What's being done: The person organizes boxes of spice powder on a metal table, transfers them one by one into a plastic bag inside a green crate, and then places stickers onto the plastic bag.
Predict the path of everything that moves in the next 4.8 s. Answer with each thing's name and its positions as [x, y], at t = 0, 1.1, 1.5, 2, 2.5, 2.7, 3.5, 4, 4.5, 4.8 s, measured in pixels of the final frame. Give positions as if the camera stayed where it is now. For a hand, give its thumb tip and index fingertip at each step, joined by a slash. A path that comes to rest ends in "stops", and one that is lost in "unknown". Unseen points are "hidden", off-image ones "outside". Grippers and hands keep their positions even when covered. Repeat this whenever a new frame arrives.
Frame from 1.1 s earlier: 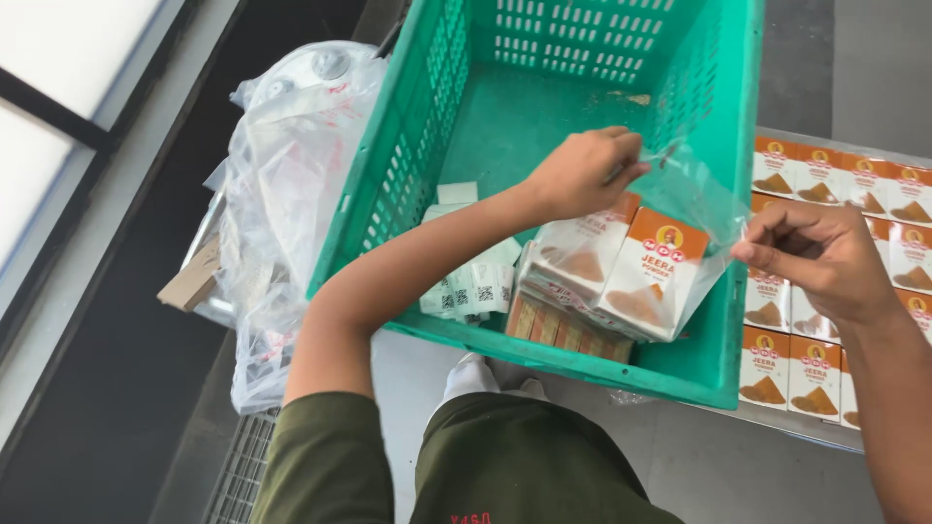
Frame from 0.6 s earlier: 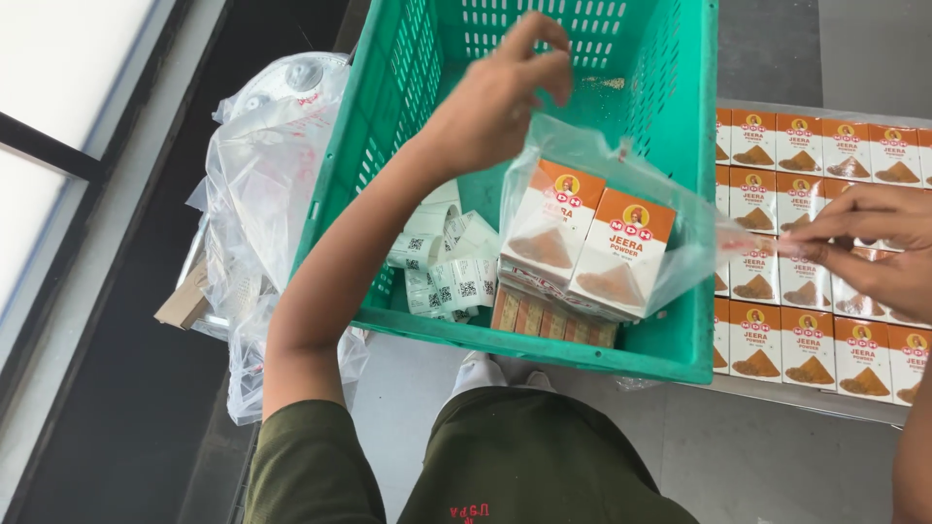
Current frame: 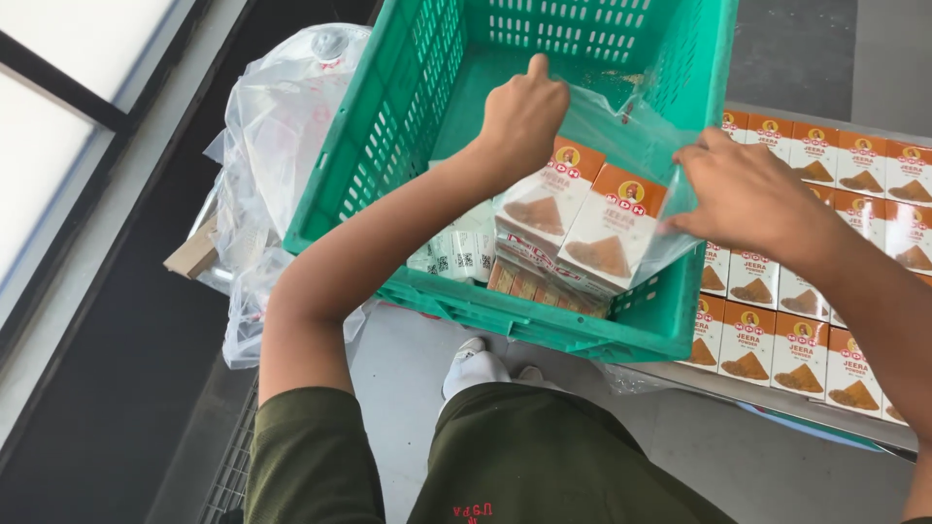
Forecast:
orange and white jeera powder box: [549, 194] [564, 200] [563, 171] outside outside outside outside outside outside outside
clear plastic bag of spice boxes: [597, 196] [574, 195] stops
left hand: [533, 131]/[543, 114] [514, 138]/[500, 83] [517, 150]/[493, 100] [821, 411]/[816, 322] outside outside outside outside outside outside
right hand: [666, 223]/[683, 164] [581, 241]/[575, 177] [575, 230]/[580, 124] [880, 442]/outside outside outside outside outside outside outside

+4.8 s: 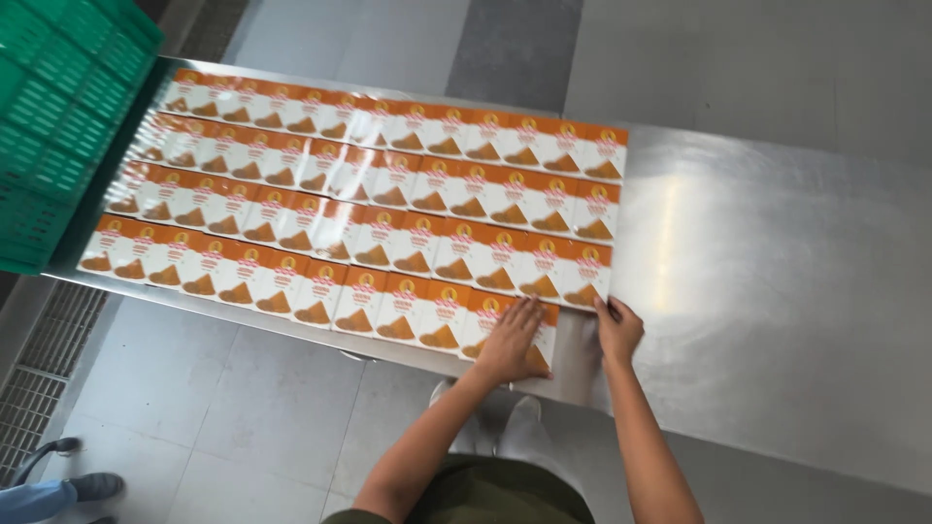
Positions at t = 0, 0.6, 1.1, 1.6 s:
orange and white jeera powder box: [587, 275] [653, 289] hidden hidden
left hand: [552, 377]/[540, 305] [410, 378]/[389, 331] [201, 363]/[158, 329] outside
right hand: [598, 298]/[609, 295] [595, 320]/[610, 319] [368, 248]/[381, 240] [78, 145]/[80, 130]

